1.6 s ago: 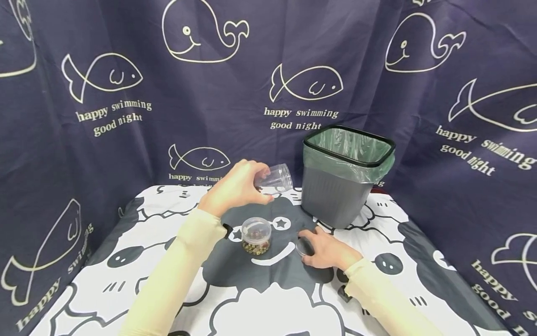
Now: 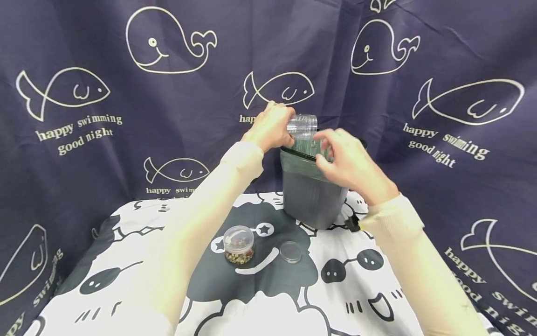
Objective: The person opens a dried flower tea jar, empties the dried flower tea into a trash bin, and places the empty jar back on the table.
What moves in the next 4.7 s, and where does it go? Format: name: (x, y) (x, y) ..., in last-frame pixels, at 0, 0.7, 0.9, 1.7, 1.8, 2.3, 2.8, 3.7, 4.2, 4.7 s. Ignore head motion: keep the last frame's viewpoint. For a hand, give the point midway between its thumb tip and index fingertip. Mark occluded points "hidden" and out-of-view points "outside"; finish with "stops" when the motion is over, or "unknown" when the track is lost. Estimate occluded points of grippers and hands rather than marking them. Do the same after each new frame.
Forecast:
tall clear plastic jar: (300, 127) (305, 123) (307, 123) (313, 120) (313, 119) (313, 119) (315, 118) (322, 117) (320, 116) (317, 109)
left hand: (296, 131) (304, 127) (306, 125) (313, 122) (313, 120) (313, 118) (319, 115) (331, 107) (329, 105) (324, 98)
right hand: (323, 148) (313, 122) (314, 121) (322, 122) (324, 123) (325, 127) (326, 130) (324, 128) (323, 126) (325, 119)

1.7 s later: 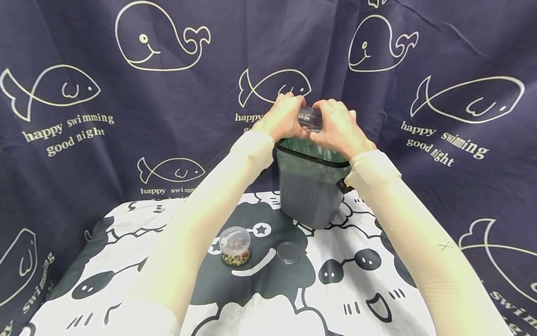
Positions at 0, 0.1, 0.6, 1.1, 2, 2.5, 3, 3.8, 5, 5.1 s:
tall clear plastic jar: (310, 119) (309, 118) (309, 118) (312, 116) (319, 115) (317, 114) (314, 107) (302, 117) (293, 123) (293, 123)
left hand: (310, 120) (309, 119) (310, 117) (316, 113) (328, 105) (326, 103) (321, 96) (296, 118) (297, 134) (296, 134)
right hand: (319, 121) (321, 121) (322, 126) (323, 128) (321, 127) (320, 125) (322, 117) (315, 119) (297, 118) (298, 114)

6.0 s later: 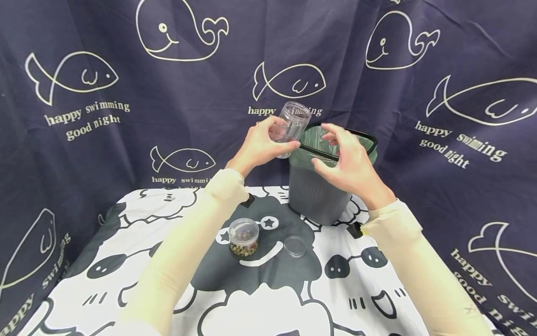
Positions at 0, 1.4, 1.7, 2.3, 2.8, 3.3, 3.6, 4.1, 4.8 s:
tall clear plastic jar: (290, 128) (280, 204) (281, 211) (286, 220) (285, 223) stops
clear round jar lid: (294, 246) (294, 246) (294, 246) (298, 242) (301, 241) stops
left hand: (297, 135) (288, 210) (290, 218) (292, 228) (290, 230) (291, 231) (291, 233) (291, 233) (289, 227)
right hand: (325, 142) (293, 241) (296, 242) (302, 243) (304, 243) (306, 242) (306, 242) (306, 243) (305, 237)

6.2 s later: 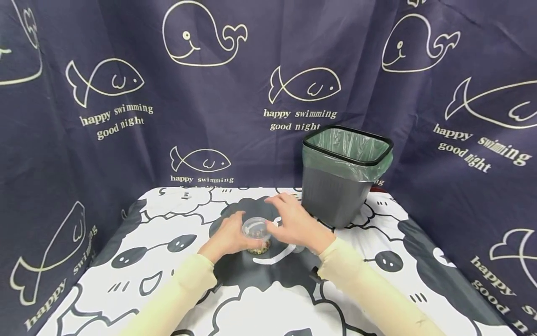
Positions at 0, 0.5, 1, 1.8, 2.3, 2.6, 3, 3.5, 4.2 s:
lidded clear jar of dried flower tea: (256, 235) (255, 235) (253, 234) (252, 232) (251, 226) (249, 218) (252, 209) (259, 206) (260, 208)
left hand: (258, 228) (258, 236) (258, 238) (258, 240) (257, 234) (255, 226) (258, 214) (266, 211) (270, 215)
right hand: (272, 212) (260, 220) (259, 225) (258, 230) (256, 223) (255, 217) (257, 203) (263, 198) (263, 202)

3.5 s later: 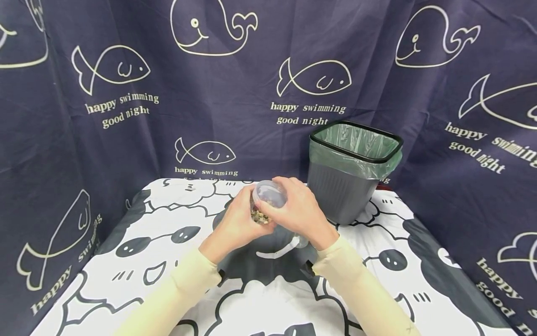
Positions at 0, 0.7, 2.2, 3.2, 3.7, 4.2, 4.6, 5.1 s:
left hand: (272, 206) (276, 210) (275, 216) (277, 219) (276, 217) (274, 213) stops
right hand: (270, 194) (270, 197) (268, 204) (267, 207) (266, 206) (265, 200) stops

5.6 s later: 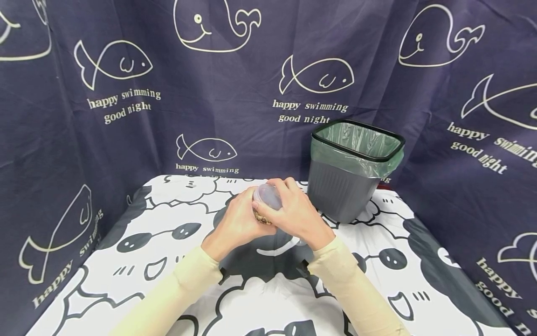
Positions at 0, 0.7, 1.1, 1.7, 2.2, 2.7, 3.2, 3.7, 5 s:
right hand: (266, 195) (266, 197) (266, 197) (267, 198) (268, 200) (270, 202) (271, 205) (268, 198) (269, 199)

